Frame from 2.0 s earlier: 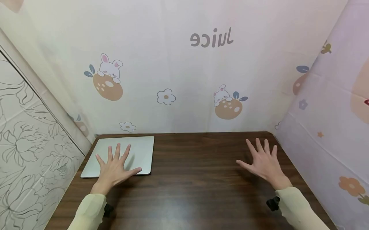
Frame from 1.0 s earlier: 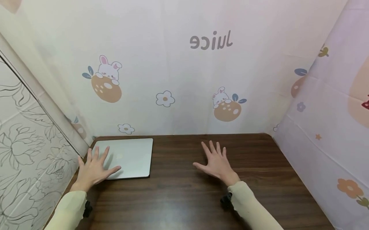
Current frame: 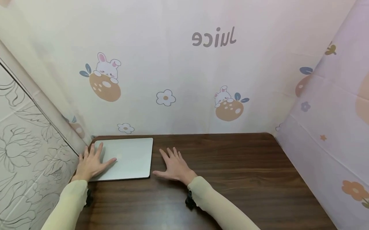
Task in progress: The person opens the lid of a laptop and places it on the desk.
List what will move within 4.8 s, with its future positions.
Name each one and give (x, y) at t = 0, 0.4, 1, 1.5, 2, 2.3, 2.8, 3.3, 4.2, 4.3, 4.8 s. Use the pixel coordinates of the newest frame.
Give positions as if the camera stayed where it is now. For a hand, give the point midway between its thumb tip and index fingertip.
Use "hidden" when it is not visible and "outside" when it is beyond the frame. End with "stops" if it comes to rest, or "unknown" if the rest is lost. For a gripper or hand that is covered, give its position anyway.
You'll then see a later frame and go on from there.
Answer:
silver laptop: (119, 159) (119, 159) (119, 158) (119, 159) (120, 159) (121, 159) (124, 160) (125, 161) (130, 162) (130, 162) (133, 162)
right hand: (162, 161) (153, 161) (144, 164) (145, 163) (144, 162) (142, 163) (143, 166) unknown

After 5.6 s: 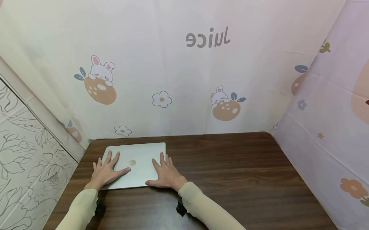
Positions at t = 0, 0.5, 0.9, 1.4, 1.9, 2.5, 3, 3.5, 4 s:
silver laptop: (133, 165) (133, 165) (133, 166) (133, 165) (134, 165) (137, 165) (139, 166) (141, 167) (144, 167)

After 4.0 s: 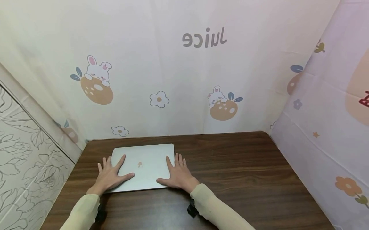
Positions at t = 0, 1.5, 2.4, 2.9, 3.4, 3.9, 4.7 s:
silver laptop: (141, 167) (150, 168) (156, 169) (160, 169) (164, 170) (167, 169) (173, 169)
left hand: (132, 165) (141, 167) (147, 168) (152, 168) (156, 168) unknown

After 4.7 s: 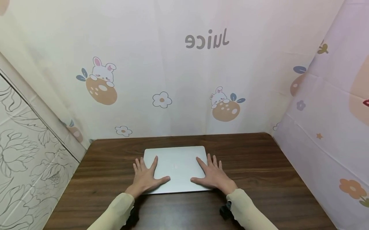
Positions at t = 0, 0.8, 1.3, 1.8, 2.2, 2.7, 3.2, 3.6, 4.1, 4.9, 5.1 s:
silver laptop: (175, 169) (178, 169) (180, 169) (181, 169) (183, 169) (185, 169) stops

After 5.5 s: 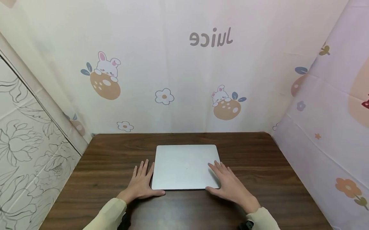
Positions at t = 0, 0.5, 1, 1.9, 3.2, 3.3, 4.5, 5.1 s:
right hand: (213, 177) (199, 182) (194, 182) (194, 186) (195, 185) (195, 185) (195, 181) (195, 177)

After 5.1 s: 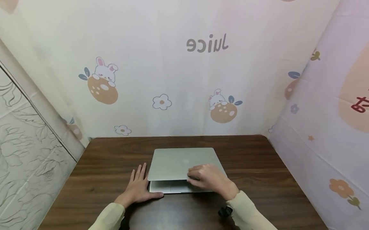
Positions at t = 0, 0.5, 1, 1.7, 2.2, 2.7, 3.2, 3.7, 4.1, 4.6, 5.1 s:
right hand: (193, 180) (193, 181) (193, 182) (194, 181) (193, 179) (194, 174) (193, 169) (193, 166) (193, 163) (194, 158) (194, 155)

